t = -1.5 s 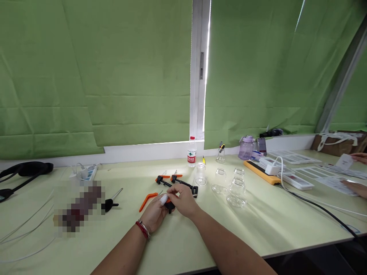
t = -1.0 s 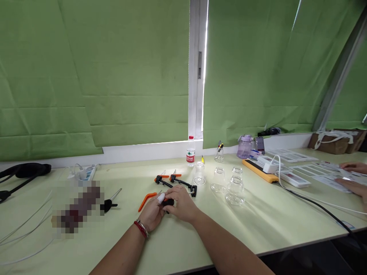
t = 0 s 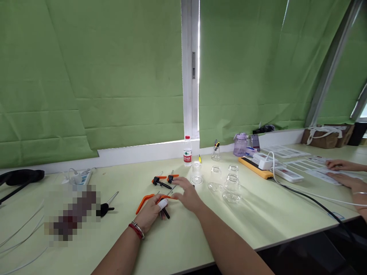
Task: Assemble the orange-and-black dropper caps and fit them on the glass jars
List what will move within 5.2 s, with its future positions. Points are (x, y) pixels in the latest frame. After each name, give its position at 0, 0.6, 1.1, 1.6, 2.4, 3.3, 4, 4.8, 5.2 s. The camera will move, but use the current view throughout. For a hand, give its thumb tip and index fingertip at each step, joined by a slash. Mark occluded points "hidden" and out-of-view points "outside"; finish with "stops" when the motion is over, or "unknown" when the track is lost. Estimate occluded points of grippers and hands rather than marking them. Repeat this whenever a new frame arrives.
black dropper cap with metal spout and orange lever: (163, 209) (152, 198) (153, 198) (154, 197) (153, 196) (155, 195) (155, 196) (160, 188) (161, 192)
black plastic handle piece: (191, 190) (191, 190) (191, 190) (193, 187) (174, 194) (170, 199) (169, 200) (167, 202) (170, 206)
left hand: (168, 199)/(170, 201) (155, 188)/(156, 189) (156, 188)/(158, 191) (159, 191)/(159, 191) (158, 189)/(158, 191) (164, 199)/(160, 192) (164, 200)/(160, 193) (172, 204)/(159, 177) (175, 212)/(163, 178)
right hand: (173, 194)/(172, 184) (175, 198)/(171, 199) (175, 199)/(170, 198) (194, 190)/(193, 187) (177, 196)/(172, 196) (175, 201)/(170, 201) (174, 203)/(168, 202) (166, 201)/(166, 202) (168, 202)/(166, 203)

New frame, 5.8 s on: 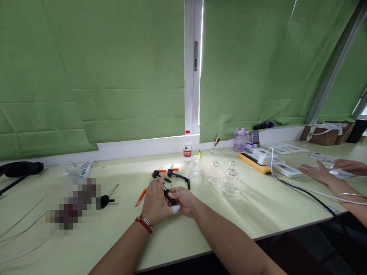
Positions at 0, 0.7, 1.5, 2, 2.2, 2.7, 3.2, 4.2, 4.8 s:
black dropper cap with metal spout and orange lever: (162, 188) (161, 191) (162, 206) (163, 207) stops
black plastic handle piece: (170, 199) (164, 191) (159, 194) (161, 197) stops
left hand: (175, 204)/(167, 175) (167, 192)/(162, 178) (160, 184)/(167, 191) (163, 188)/(170, 192) (164, 188)/(171, 195) stops
right hand: (167, 195)/(167, 197) (177, 182)/(176, 181) (175, 196)/(174, 197) (169, 192)/(169, 192) (169, 193)/(167, 191) (165, 200)/(165, 196) (165, 200)/(166, 197) (167, 204)/(165, 194) (166, 206)/(167, 194)

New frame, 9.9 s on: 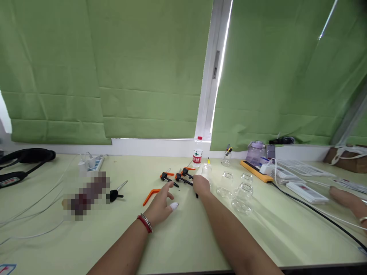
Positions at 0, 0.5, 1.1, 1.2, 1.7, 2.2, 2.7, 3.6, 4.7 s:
black dropper head with metal spout: (114, 195) (114, 195) (116, 191) (117, 191) (124, 192) (133, 184) (161, 189) (165, 191) (171, 197)
orange angled lever: (151, 193) (151, 193) (151, 193) (151, 193) (147, 198) (156, 212) (192, 179) (185, 188) (183, 195)
left hand: (176, 203)/(174, 183) (148, 182)/(147, 177) (125, 187)/(117, 180) (125, 187)/(115, 179) (130, 191)/(125, 190) (138, 184)/(135, 180) (167, 191)/(166, 185) (173, 195)/(170, 185) (176, 207)/(178, 190)
right hand: (194, 181)/(194, 183) (198, 185)/(196, 186) (150, 208)/(140, 203) (147, 214)/(139, 210) (151, 220)/(149, 221) (170, 215)/(162, 208) (194, 186)/(192, 186) (188, 195)/(187, 196) (188, 200)/(188, 201)

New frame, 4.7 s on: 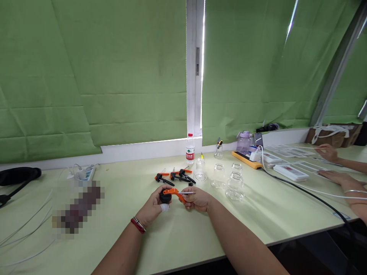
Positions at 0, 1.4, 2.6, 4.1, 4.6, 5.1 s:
black dropper head with metal spout: (165, 196) (155, 194) (155, 193) (171, 201) (170, 201) (167, 199)
orange angled lever: (175, 192) (166, 191) (164, 188) (171, 197) (169, 198) (165, 195)
left hand: (171, 206)/(172, 189) (156, 185)/(162, 187) (155, 184)/(158, 187) (172, 190)/(178, 198) (173, 191)/(176, 197) (167, 189)/(170, 190)
right hand: (182, 197)/(183, 198) (173, 197)/(174, 202) (156, 230)/(156, 230) (171, 187)/(168, 184) (172, 193)/(166, 194) (168, 203)/(162, 195)

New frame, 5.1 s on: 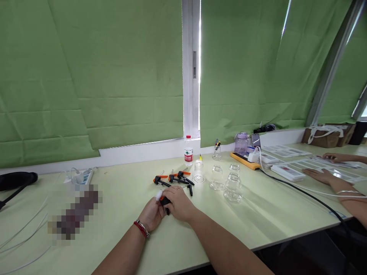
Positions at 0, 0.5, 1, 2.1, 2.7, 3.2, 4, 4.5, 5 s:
black dropper head with metal spout: (165, 202) (164, 206) (163, 202) (154, 199) (155, 197) (156, 196) (155, 196) (156, 191) (159, 187)
orange angled lever: (163, 198) (163, 198) (162, 198) (157, 189) (159, 188) (159, 188) (159, 188) (161, 187) (160, 196)
black plastic handle piece: (190, 190) (190, 190) (190, 190) (185, 188) (171, 200) (171, 199) (169, 201) stops
left hand: (165, 191)/(169, 193) (170, 205)/(173, 195) (172, 205)/(172, 199) (163, 193)/(159, 192) (165, 197)/(160, 193) (165, 202)/(161, 193) (162, 198)/(156, 188) (162, 194)/(157, 183) (172, 210)/(159, 177)
right hand: (166, 206)/(160, 197) (164, 213)/(158, 207) (165, 208)/(160, 196) (187, 192)/(186, 188) (174, 202)/(170, 201) (175, 201)/(171, 201) (172, 205)/(165, 203) (166, 202)/(164, 199) (166, 200)/(163, 202)

